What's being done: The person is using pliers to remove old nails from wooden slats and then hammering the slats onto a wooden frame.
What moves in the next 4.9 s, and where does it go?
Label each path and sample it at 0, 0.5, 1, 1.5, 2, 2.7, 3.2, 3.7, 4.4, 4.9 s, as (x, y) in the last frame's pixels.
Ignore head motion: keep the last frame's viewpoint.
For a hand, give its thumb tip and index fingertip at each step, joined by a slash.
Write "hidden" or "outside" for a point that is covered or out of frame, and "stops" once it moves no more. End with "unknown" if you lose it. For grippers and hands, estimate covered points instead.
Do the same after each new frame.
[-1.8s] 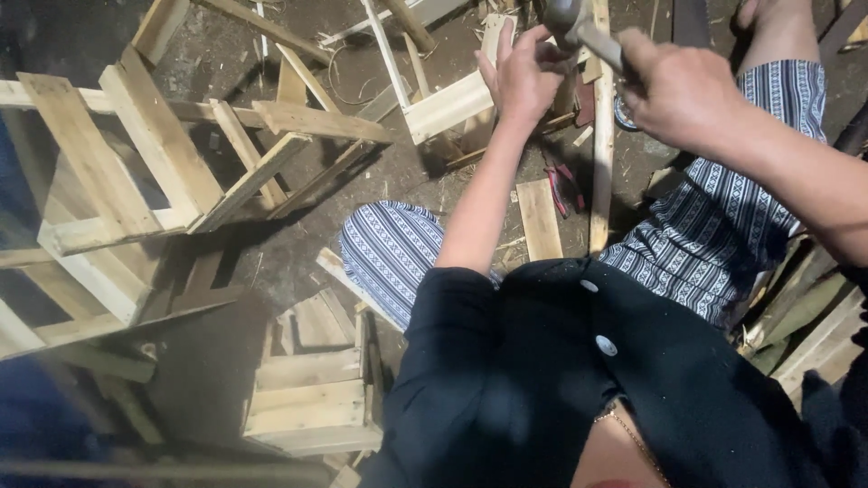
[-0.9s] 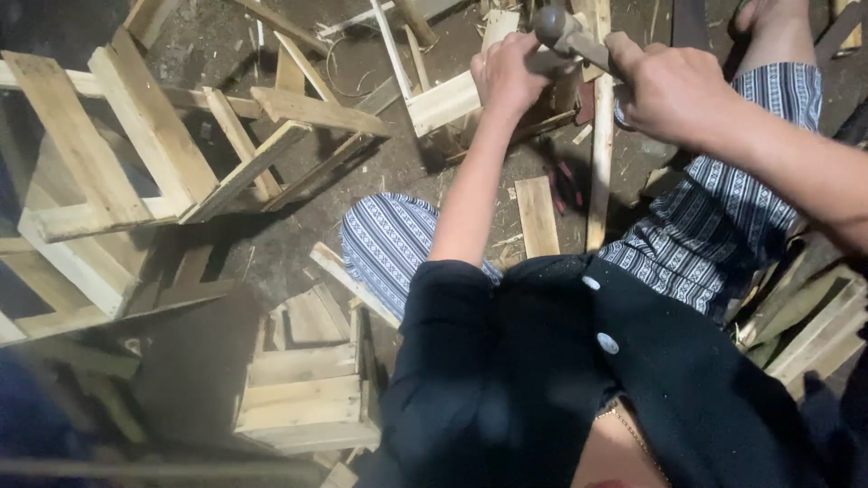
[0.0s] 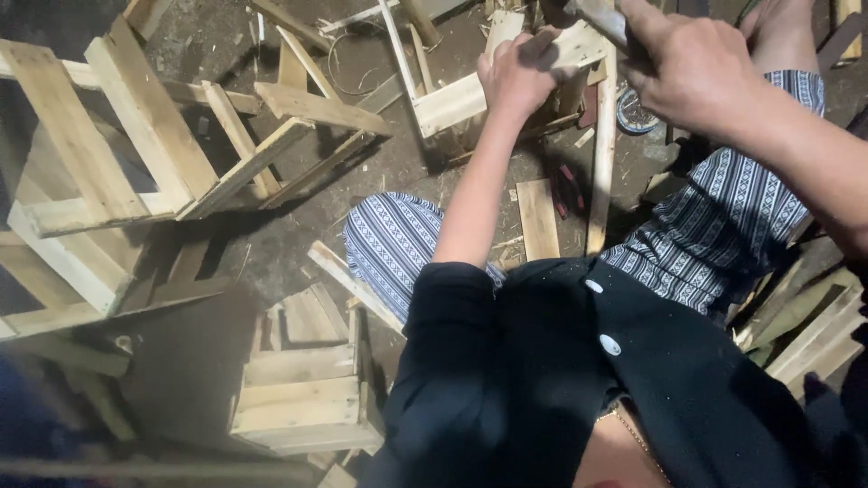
hammer with long wooden handle: (651, 57) (661, 65) (660, 85) (668, 97) (687, 240) (597, 248) (670, 251) (721, 125) (674, 91) (677, 77)
left hand: (575, 68)/(548, 37) (582, 73)/(551, 32) (554, 66)/(557, 33) (561, 70)/(555, 27) (561, 90)/(552, 32) (570, 97)/(578, 29) (577, 92)/(570, 34) (558, 58)/(563, 30) (565, 76)/(558, 75) (562, 79)/(552, 71)
right hand: (639, 60)/(626, 8) (646, 73)/(631, 24) (645, 85)/(640, 36) (648, 103)/(639, 64) (648, 197)/(639, 173) (560, 219)/(557, 224) (638, 219)/(625, 181) (686, 120)/(690, 61) (648, 96)/(629, 33) (648, 82)/(632, 24)

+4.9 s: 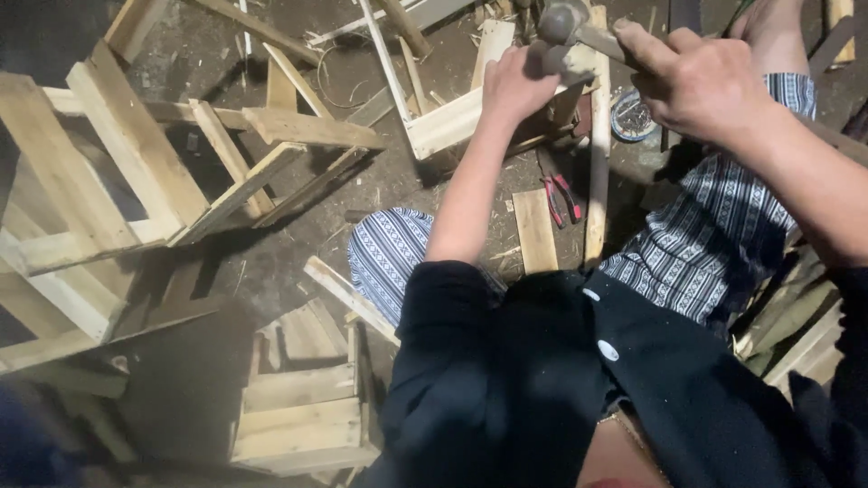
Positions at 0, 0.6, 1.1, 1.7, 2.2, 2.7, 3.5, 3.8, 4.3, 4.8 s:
hammer with long wooden handle: (671, 76) (656, 58) (677, 41) (675, 67) (694, 108) (654, 154) (679, 92) (681, 85) (678, 143) (658, 184)
left hand: (556, 79)/(546, 71) (553, 72)/(531, 68) (552, 68)/(531, 75) (560, 64)/(544, 69) (551, 69)/(558, 44) (565, 90)/(563, 42) (567, 112)/(536, 65) (563, 112)/(538, 63) (502, 138)/(498, 75) (472, 143)/(489, 84)
right hand: (642, 82)/(624, 24) (633, 69)/(607, 4) (652, 83)/outside (643, 61)/(639, 18) (680, 46)/(684, 22) (670, 123)/(679, 116) (643, 91)/(641, 18) (655, 85)/(652, 13) (692, 98)/(700, 85) (680, 145)/(689, 141)

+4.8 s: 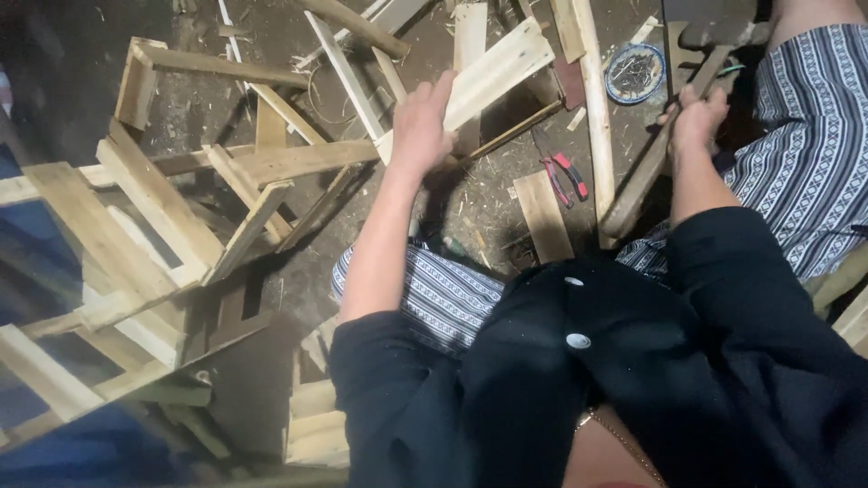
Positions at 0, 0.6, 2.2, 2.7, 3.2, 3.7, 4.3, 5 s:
hammer with long wooden handle: (671, 136) (672, 136) (644, 151) stops
left hand: (446, 135)/(451, 72) (428, 112)/(397, 59) unknown
right hand: (692, 88)/(705, 80) (702, 96)/(719, 98) unknown

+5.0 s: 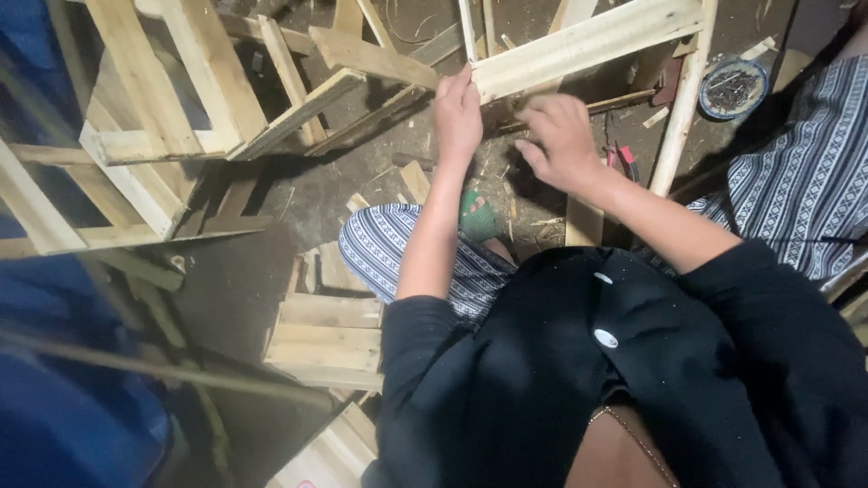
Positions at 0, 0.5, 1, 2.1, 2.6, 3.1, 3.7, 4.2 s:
red-handled pliers: (618, 156) (618, 156) (618, 156) (618, 156) (618, 156) (618, 156) (618, 159) (601, 172)
left hand: (470, 88)/(470, 67) (460, 81)/(470, 70) (466, 77)/(473, 71) (473, 80)/(483, 66) (465, 90)/(468, 74) (471, 97)/(465, 78) (482, 106)/(476, 89) (487, 96)/(493, 93)
right hand: (519, 141)/(518, 113) (551, 107)/(534, 85) (558, 94)/(533, 83) (572, 77)/(533, 94) (580, 151)/(575, 156) (645, 160)/(647, 161) (612, 173)/(627, 175) (627, 195)/(610, 179)

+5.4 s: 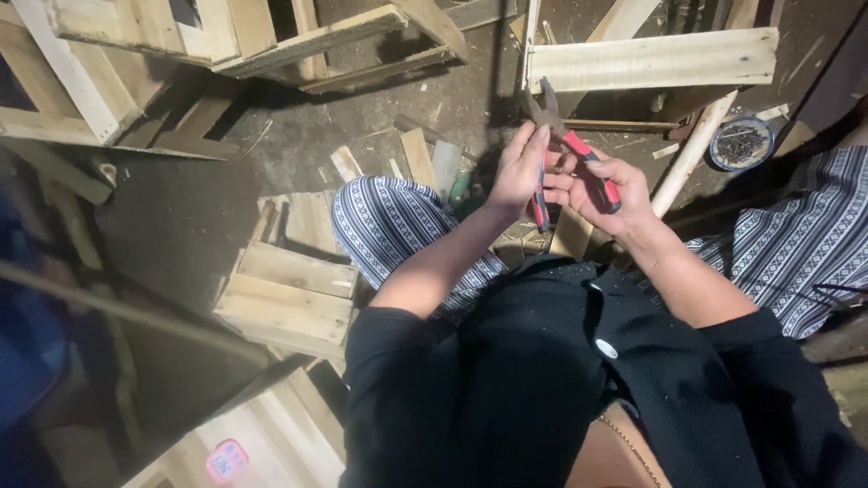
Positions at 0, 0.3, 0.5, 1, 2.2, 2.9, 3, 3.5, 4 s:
red-handled pliers: (557, 144) (561, 143) (561, 143) (583, 189) (573, 192) (569, 157) (569, 157) (567, 141) (566, 140)
left hand: (550, 124)/(534, 121) (551, 126)/(544, 118) (550, 128)/(551, 120) (521, 107)/(527, 92) (526, 82)/(531, 76) stops
right hand: (594, 164)/(570, 160) (593, 163)/(570, 156) (592, 166)/(570, 155) (591, 220)/(591, 197) (582, 214)/(581, 202) (588, 197)/(581, 186) (595, 196)/(580, 182) (586, 174)/(571, 162) (589, 165)/(570, 155)

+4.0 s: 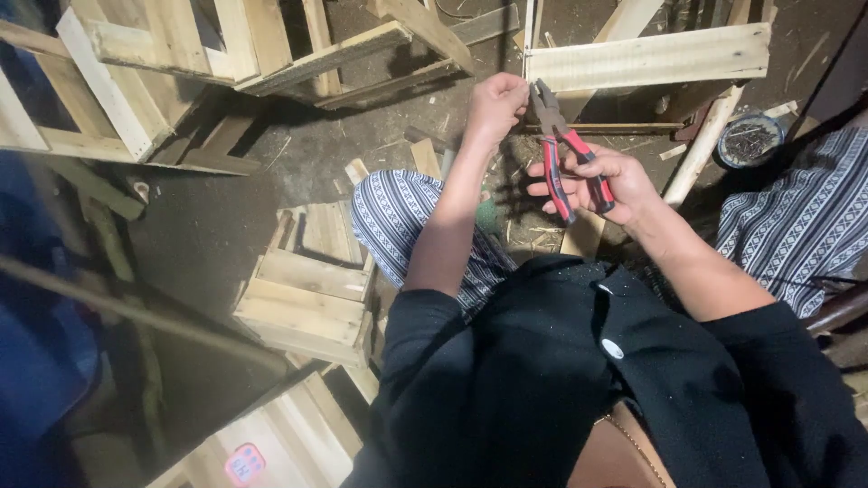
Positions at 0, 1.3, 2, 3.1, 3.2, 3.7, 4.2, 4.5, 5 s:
red-handled pliers: (563, 144) (559, 158) (550, 155) (557, 141) stops
left hand: (524, 91)/(528, 89) (514, 94)/(517, 65) (557, 163)/(544, 157) (546, 144)/(549, 143) (549, 143)/(552, 144) (544, 138)/(555, 146) (545, 138)/(550, 154) (533, 124)/(528, 135) (539, 64)/(522, 19)
right hand: (587, 167)/(568, 158) (567, 176)/(537, 167) (558, 184)/(554, 175) (565, 164)/(563, 158) (565, 163)/(564, 157) (560, 180)/(556, 151) (588, 147)/(554, 152) (571, 162)/(548, 168) (561, 180)/(539, 173)

